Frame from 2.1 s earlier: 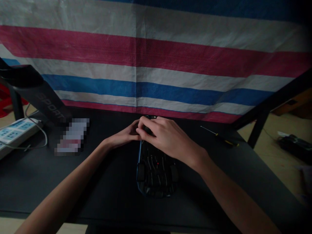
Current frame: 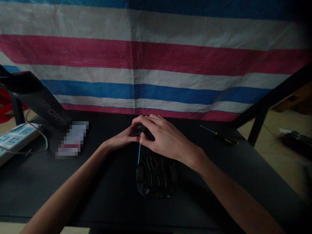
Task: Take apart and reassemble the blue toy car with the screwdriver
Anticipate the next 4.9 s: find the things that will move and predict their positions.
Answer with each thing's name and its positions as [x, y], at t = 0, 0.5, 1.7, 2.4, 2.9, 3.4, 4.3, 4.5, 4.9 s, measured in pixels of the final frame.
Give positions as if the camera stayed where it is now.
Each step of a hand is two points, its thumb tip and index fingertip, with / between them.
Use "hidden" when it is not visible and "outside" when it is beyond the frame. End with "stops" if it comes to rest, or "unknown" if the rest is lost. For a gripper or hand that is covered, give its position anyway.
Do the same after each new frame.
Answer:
right hand: [141, 134]/[134, 128] [143, 131]/[134, 126] [138, 131]/[139, 132] [141, 131]/[137, 129] [140, 131]/[139, 133] [139, 132]/[139, 134] [140, 134]/[135, 132] stops

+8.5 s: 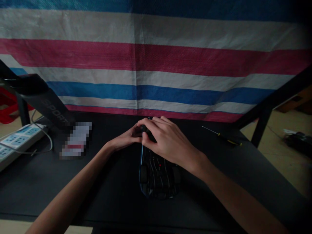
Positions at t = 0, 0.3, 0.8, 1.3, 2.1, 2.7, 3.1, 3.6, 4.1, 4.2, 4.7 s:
right hand: [143, 133]/[139, 128] [141, 133]/[140, 133] [141, 132]/[141, 132] [140, 134]/[135, 130] [140, 134]/[134, 130] [140, 132]/[138, 132] [136, 131]/[141, 135] [141, 131]/[140, 131] [143, 134]/[140, 134] [142, 134]/[141, 134] [143, 138]/[137, 135]

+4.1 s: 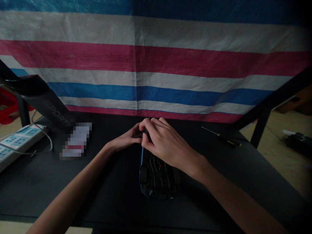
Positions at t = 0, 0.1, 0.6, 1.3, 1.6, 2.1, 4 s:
small black screwdriver: [147, 135] [147, 136] [148, 138] [155, 137] [150, 134] [166, 130] [187, 150]
blue toy car body shell: [156, 166] [155, 166] [155, 165] [155, 163] [155, 163] [155, 161] [155, 159]
right hand: [143, 135]/[141, 134] [143, 135]/[141, 134] [144, 139]/[138, 135] [152, 136]/[148, 141] [155, 135]/[148, 141] [178, 129]/[179, 117] unknown

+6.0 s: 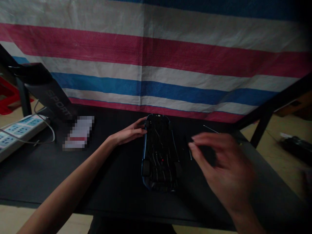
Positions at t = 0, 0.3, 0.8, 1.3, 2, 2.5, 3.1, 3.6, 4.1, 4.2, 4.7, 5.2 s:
black toy car chassis: [160, 153] [161, 152] [161, 151] [164, 152] [164, 153] [166, 148] [189, 145] [187, 147] stops
blue toy car body shell: [157, 154] [158, 154] [158, 153] [149, 153] [150, 155] [152, 152] [161, 151] [156, 150] [156, 149] [156, 150] [156, 149] hidden
right hand: [191, 151]/[191, 143] [160, 119]/[163, 115] [145, 120]/[156, 111] [145, 118]/[156, 110] [150, 138]/[153, 117] [163, 132]/[162, 122] [195, 130]/[188, 123] [197, 137]/[192, 130] [197, 138]/[192, 133] stops

